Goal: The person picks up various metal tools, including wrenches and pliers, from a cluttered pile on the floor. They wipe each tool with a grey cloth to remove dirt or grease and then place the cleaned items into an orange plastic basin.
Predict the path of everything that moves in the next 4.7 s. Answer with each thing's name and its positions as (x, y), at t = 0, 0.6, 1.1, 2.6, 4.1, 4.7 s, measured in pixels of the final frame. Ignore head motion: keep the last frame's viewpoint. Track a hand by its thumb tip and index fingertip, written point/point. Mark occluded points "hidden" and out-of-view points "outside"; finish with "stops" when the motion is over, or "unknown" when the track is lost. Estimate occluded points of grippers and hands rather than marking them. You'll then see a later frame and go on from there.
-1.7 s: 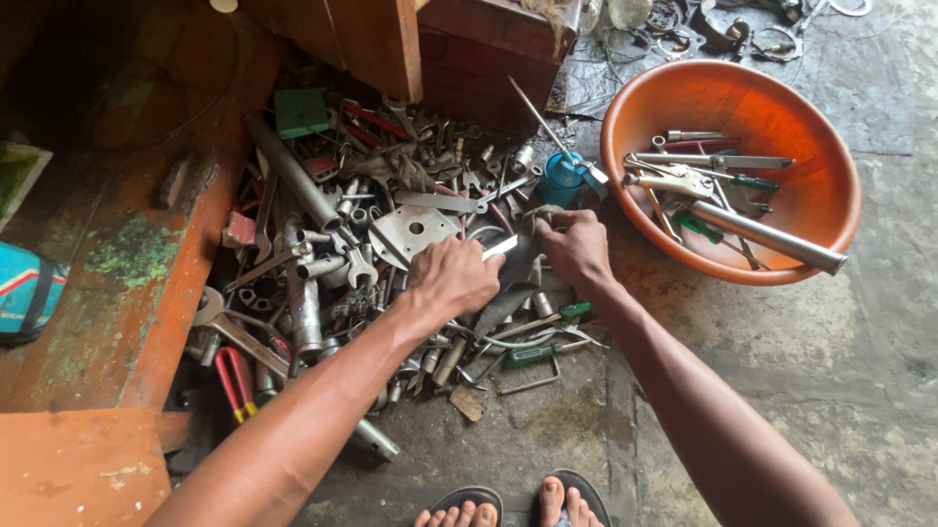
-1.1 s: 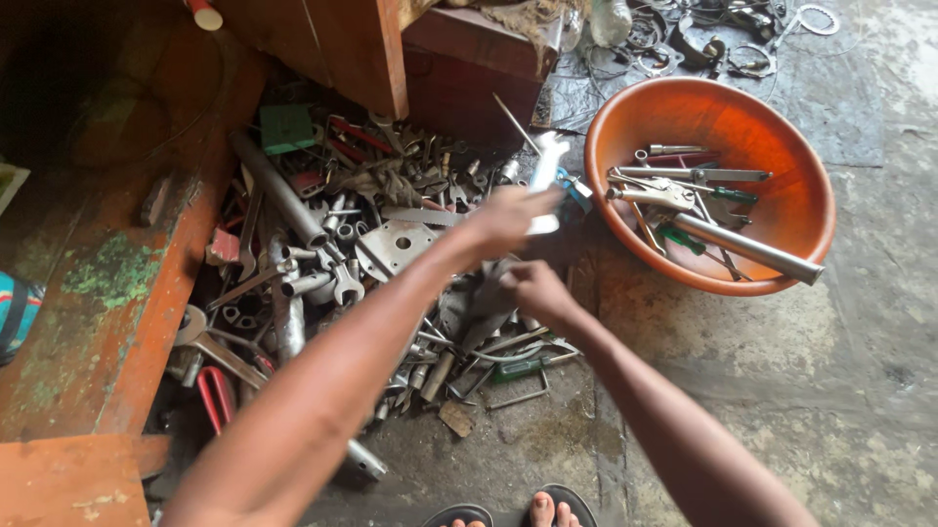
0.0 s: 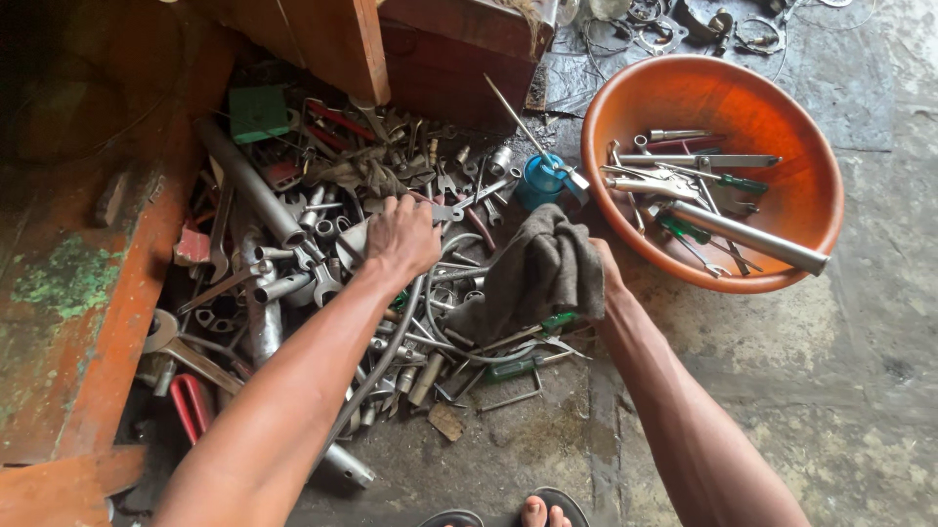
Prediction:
grey cloth: (539, 271) (537, 266) (529, 272) (457, 266) (490, 256) (492, 262)
long silver ring spanner: hidden hidden (470, 209) (431, 256) hidden (466, 257)
left hand: (429, 235)/(421, 226) (456, 243)/(450, 219) (471, 237)/(470, 231) (452, 286)/(448, 294) (481, 266)/(461, 279) (465, 331)/(455, 316)
right hand: (569, 230)/(554, 237) (563, 223)/(539, 228) (562, 230)/(534, 233) (461, 239)/(452, 251) (500, 224)/(482, 241) (500, 262)/(488, 240)

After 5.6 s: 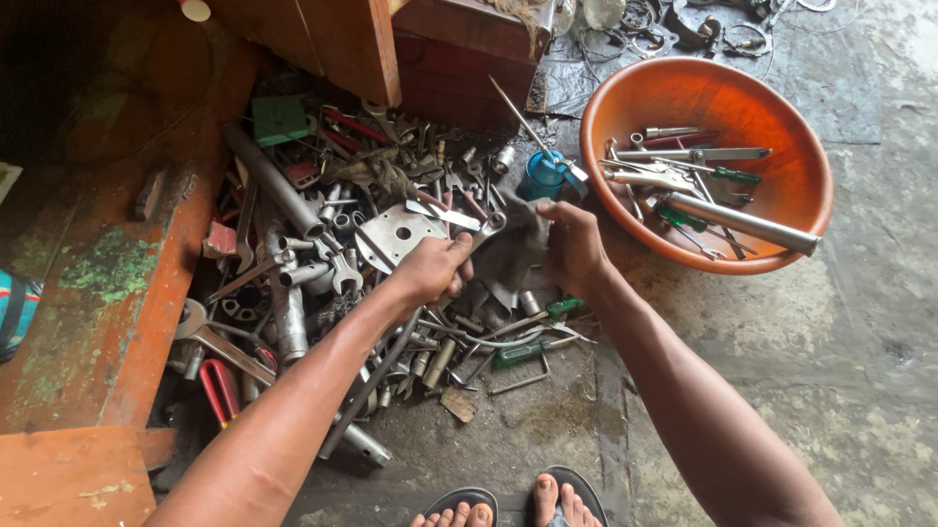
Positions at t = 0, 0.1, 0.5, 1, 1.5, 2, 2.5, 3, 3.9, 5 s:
grey cloth: (516, 249) (511, 256) (515, 248) (505, 249) (527, 254) (493, 302) (487, 286) (523, 245) (488, 275) (491, 280)
long silver ring spanner: (472, 244) (475, 244) (471, 251) (469, 259) (475, 263) (449, 213) (434, 221) (448, 227) (413, 219) (503, 154)
left hand: (465, 235)/(466, 277) (470, 235)/(468, 278) (467, 237)/(463, 282) (463, 245)/(459, 282) (473, 254)/(469, 285) (454, 191)/(467, 203) (440, 218)/(441, 210) (438, 218)/(441, 211) (427, 215)/(421, 219) (495, 179)/(487, 193)
right hand: (543, 208)/(521, 212) (534, 206)/(519, 212) (533, 191)/(531, 199) (533, 185)/(524, 191) (570, 193)/(562, 200) (468, 252)/(466, 259) (489, 224)/(483, 236) (556, 191)/(539, 197) (487, 274)/(479, 260) (484, 231)/(484, 244)

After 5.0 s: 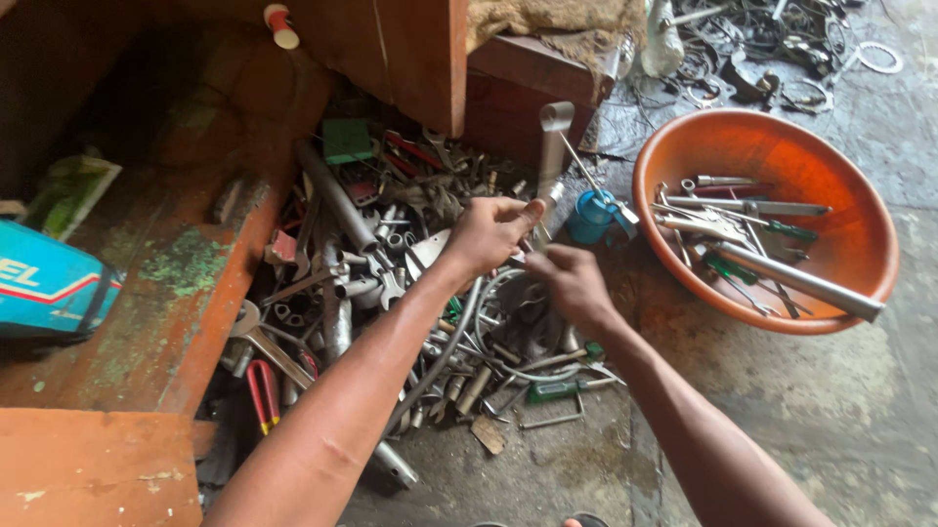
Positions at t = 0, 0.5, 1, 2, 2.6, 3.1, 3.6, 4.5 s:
grey cloth: (531, 305) (567, 295) (483, 280) (455, 302) (472, 281) (462, 301) (475, 304) (490, 296)
long silver ring spanner: (550, 183) (725, 211) stops
long worn steel tube: (336, 310) (336, 310) (336, 310) (323, 327) (402, 280) (356, 268) stops
left hand: (544, 207)/(533, 220) (427, 206)/(428, 218) (276, 259)/(287, 253) (310, 301)/(311, 263) (320, 377)/(329, 367) (340, 369)/(335, 375) (344, 365)/(341, 371) (349, 326)/(329, 330)
right hand: (527, 256)/(525, 268) (595, 216)/(585, 220) (368, 248)/(349, 198) (296, 270)/(295, 246) (367, 250)/(370, 247) (387, 259)/(377, 244) (413, 264)/(402, 238) (481, 276)/(490, 245)

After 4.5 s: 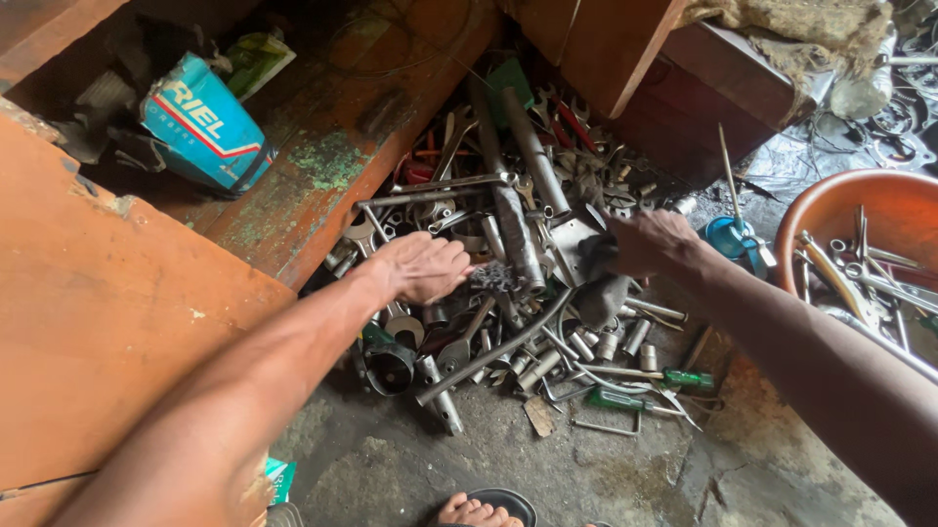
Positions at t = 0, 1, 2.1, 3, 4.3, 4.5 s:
grey cloth: (598, 288) (595, 299) (589, 201) (593, 232) (588, 218) (574, 244)
red-handled pliers: hidden hidden (572, 158) (575, 159) (591, 158) (559, 148)
tubular box spanner: hidden (504, 294) (560, 427) stops
left hand: (462, 269)/(441, 267) (476, 276)/(465, 280) (552, 147)/(533, 200) (554, 152)/(586, 173) (572, 147)/(576, 188) (534, 110)/(547, 145)
right hand: (598, 265)/(615, 239) (607, 281)/(620, 272) (583, 173)/(604, 167) (593, 150)/(610, 154) (595, 170)/(622, 129) (565, 186)/(591, 134)

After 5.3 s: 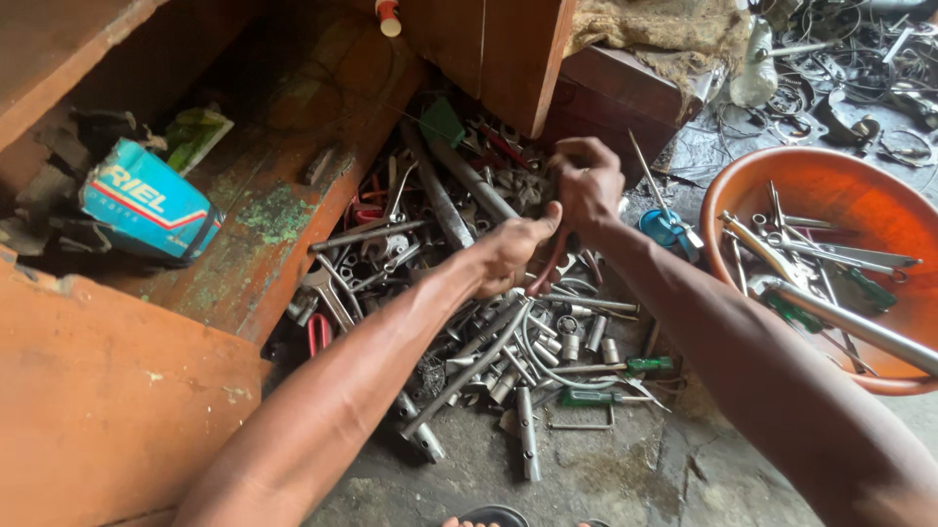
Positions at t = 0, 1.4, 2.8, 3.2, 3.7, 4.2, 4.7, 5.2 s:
grey cloth: (558, 187) (571, 217) (556, 222) (574, 246) (490, 276) (447, 331) (447, 331) (439, 350)
red-handled pliers: (551, 242) (540, 232) (500, 205) (511, 208) (546, 177) (601, 182) (834, 216) (862, 294)
left hand: (553, 204)/(561, 251) (513, 255)/(519, 248) (508, 220)/(490, 262) (532, 211)/(514, 252) (537, 220)/(537, 206) (542, 282)/(566, 233) (452, 265)/(447, 258) (422, 324)/(424, 316)
right hand: (558, 159)/(559, 147) (572, 167)/(563, 153) (559, 191)/(543, 175) (569, 194)/(546, 195) (553, 171)/(521, 202) (602, 172)/(587, 180) (756, 202)/(750, 200) (691, 211)/(685, 204)

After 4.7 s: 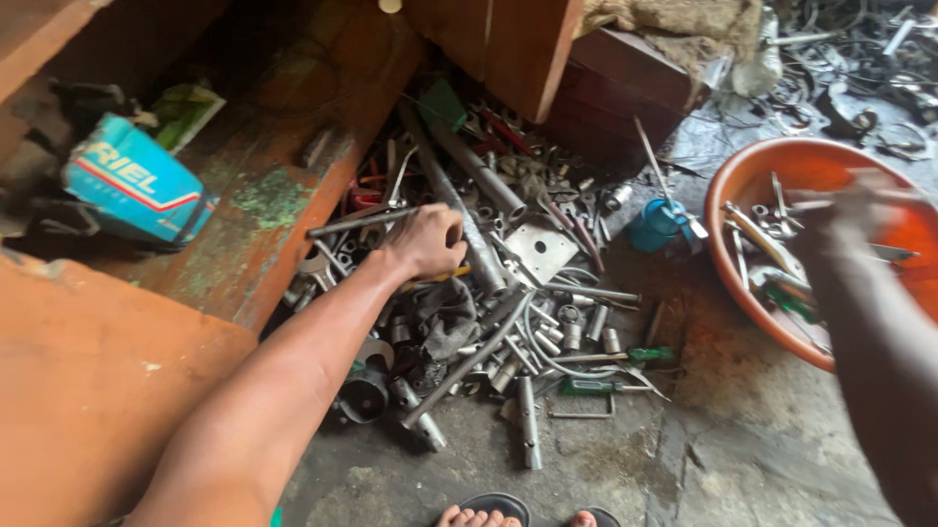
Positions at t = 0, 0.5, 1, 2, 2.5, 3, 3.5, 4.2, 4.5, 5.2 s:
grey cloth: (444, 315) (443, 337) (436, 235) (323, 244) (308, 240) (301, 223) (309, 262) (326, 238) (336, 265) (378, 257)
red-handled pliers: (850, 201) (876, 281) hidden hidden hidden hidden hidden hidden hidden hidden
slim ring spanner: hidden hidden hidden (380, 229) (365, 224) (355, 221) (342, 217) (344, 204) (364, 221) (415, 231)
left hand: (456, 252)/(451, 245) (426, 310)/(428, 303) (420, 204)/(421, 201) (295, 201)/(314, 215) (300, 211)/(319, 211) (293, 172)/(321, 175) (327, 210)/(324, 201) (320, 186)/(318, 192) (345, 235)/(339, 216) (398, 234)/(398, 232)
right hand: (768, 187)/(762, 185) (701, 197)/(694, 189) (489, 254)/(480, 241) (391, 263)/(376, 234) (378, 256)/(362, 246) (320, 181)/(337, 175) (343, 227)/(349, 208) (354, 218)/(355, 220) (394, 208)/(381, 215) (433, 233)/(427, 231)

